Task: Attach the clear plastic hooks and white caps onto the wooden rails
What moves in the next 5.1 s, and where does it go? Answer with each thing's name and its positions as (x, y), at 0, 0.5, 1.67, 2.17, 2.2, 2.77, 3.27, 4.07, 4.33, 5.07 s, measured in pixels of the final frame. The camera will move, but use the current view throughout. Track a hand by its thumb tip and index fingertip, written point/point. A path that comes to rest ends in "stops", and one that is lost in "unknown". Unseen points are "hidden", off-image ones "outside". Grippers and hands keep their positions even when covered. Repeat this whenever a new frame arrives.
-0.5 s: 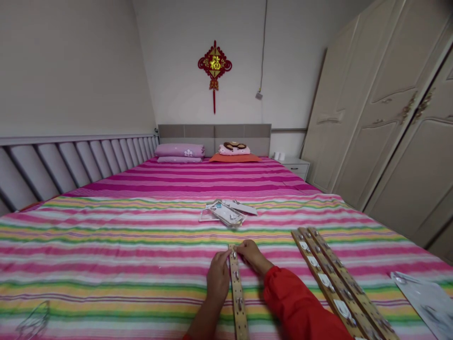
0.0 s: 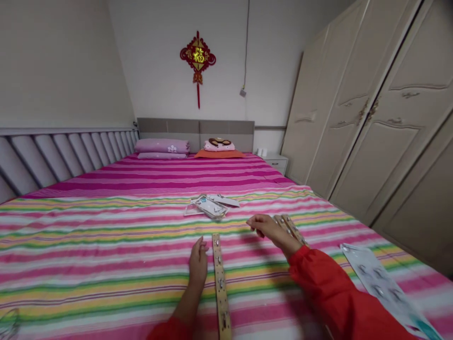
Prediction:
small clear backing film: hidden hidden hidden hidden hidden hidden hidden (249, 305) (242, 293) (240, 294)
left hand: (202, 244)/(203, 237) (203, 283)/(204, 272) (195, 298)/(198, 286) outside outside outside outside (249, 303)/(244, 292) (236, 286)/(232, 280) (244, 289)/(241, 288)
right hand: (247, 223)/(250, 227) (276, 292)/(269, 277) (262, 292)/(258, 296) (313, 311)/(303, 314) (312, 318)/(304, 323) (257, 332)/(247, 303) (284, 327)/(283, 333) (274, 312)/(258, 303) (265, 297)/(249, 291) (238, 293)/(244, 303)

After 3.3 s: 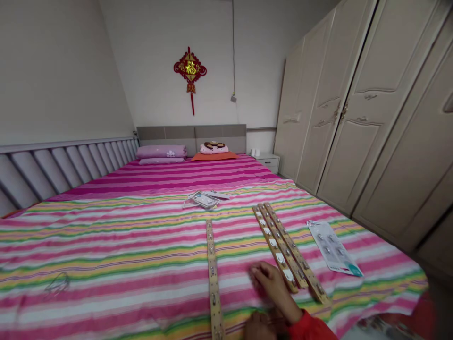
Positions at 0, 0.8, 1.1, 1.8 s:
left hand: (268, 333)/(272, 331) (224, 251)/(223, 248) (217, 243)/(217, 244) (223, 245)/(222, 248)
right hand: (250, 268)/(251, 275) (239, 253)/(233, 254) (234, 246)/(227, 248) (219, 248)/(224, 257)

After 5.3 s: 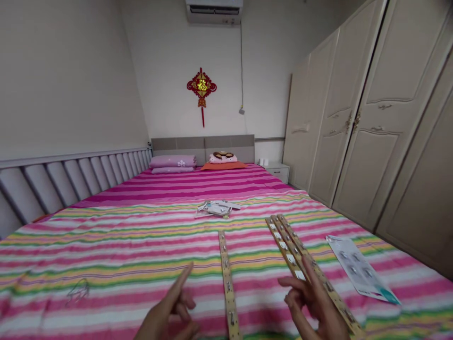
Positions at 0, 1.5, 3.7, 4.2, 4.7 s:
clear plastic adhesive hook: (222, 236) (222, 236) hidden (213, 238) (201, 240)
left hand: (197, 316)/(189, 268) (204, 321)/(190, 287) (221, 246)/(219, 250) (208, 236)/(207, 236) (197, 238)/(197, 240)
right hand: (292, 298)/(300, 262) (275, 322)/(265, 285) unknown

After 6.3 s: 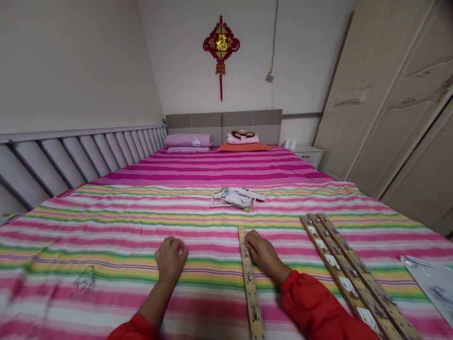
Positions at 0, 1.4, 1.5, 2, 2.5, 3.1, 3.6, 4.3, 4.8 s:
clear plastic adhesive hook: (246, 244) (191, 228) (191, 232) (185, 242) (185, 242) stops
clear plastic adhesive hook: (247, 256) (247, 256) (247, 256) (247, 256) (247, 256) (247, 256) (247, 256) (247, 256) (251, 276)
left hand: (183, 246)/(183, 247) (177, 236)/(176, 230) (177, 236)/(177, 231) (177, 237)/(179, 228) (178, 242)/(171, 228) (177, 241)/(176, 236) (173, 246)/(176, 240) (241, 265)/(249, 261) (241, 260)/(247, 260)
right hand: (249, 243)/(248, 248) (194, 226)/(190, 232) (193, 230)/(189, 235) (185, 247)/(185, 250) (185, 248)/(184, 253) (209, 234)/(208, 237) (241, 239)/(242, 243) (256, 263)/(252, 264) (250, 258)/(255, 264)

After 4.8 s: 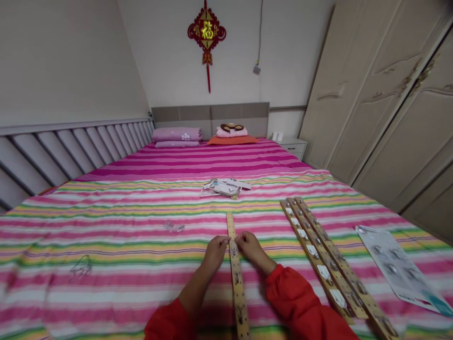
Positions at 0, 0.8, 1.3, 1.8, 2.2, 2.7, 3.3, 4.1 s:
clear plastic adhesive hook: (234, 248) (258, 269) (248, 254) (204, 239) (168, 236) (169, 243) stops
clear plastic adhesive hook: (237, 278) (237, 278) (244, 274) (158, 235) (157, 240) (161, 243) stops
left hand: (227, 240)/(233, 240) (241, 260)/(248, 266) (242, 263)/(246, 267) (157, 234)/(161, 232) (155, 248)/(162, 244) (155, 249)/(157, 249) (154, 246)/(156, 249) (155, 253)/(158, 253)
right hand: (235, 237)/(239, 242) (262, 256)/(260, 255) (247, 242)/(244, 242) (206, 233)/(207, 237) (171, 242)/(164, 244) (170, 256)/(168, 258) stops

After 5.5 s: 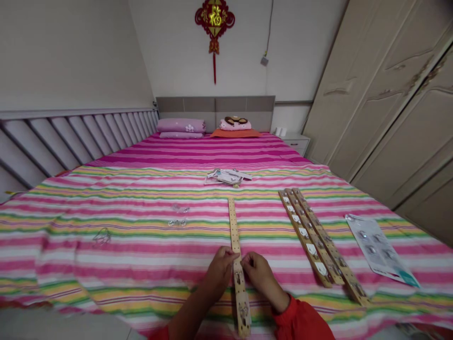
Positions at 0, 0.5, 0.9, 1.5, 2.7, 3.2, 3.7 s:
clear plastic adhesive hook: (239, 277) (244, 272) (269, 265) (246, 253) (185, 222) (174, 212) (158, 216)
clear plastic adhesive hook: (243, 313) (243, 313) (243, 313) (256, 312) (158, 215) (156, 215) hidden
left hand: (232, 261)/(244, 255) (230, 260)/(243, 256) (245, 283)/(250, 292) (248, 297)/(251, 300) (154, 221)/(160, 216) (153, 224)/(160, 221) (151, 233)/(159, 228)
right hand: (243, 260)/(246, 265) (251, 260)/(255, 266) (267, 262)/(267, 263) (245, 251)/(245, 252) (186, 217)/(190, 222) (178, 205)/(180, 209) (166, 214)/(162, 219)

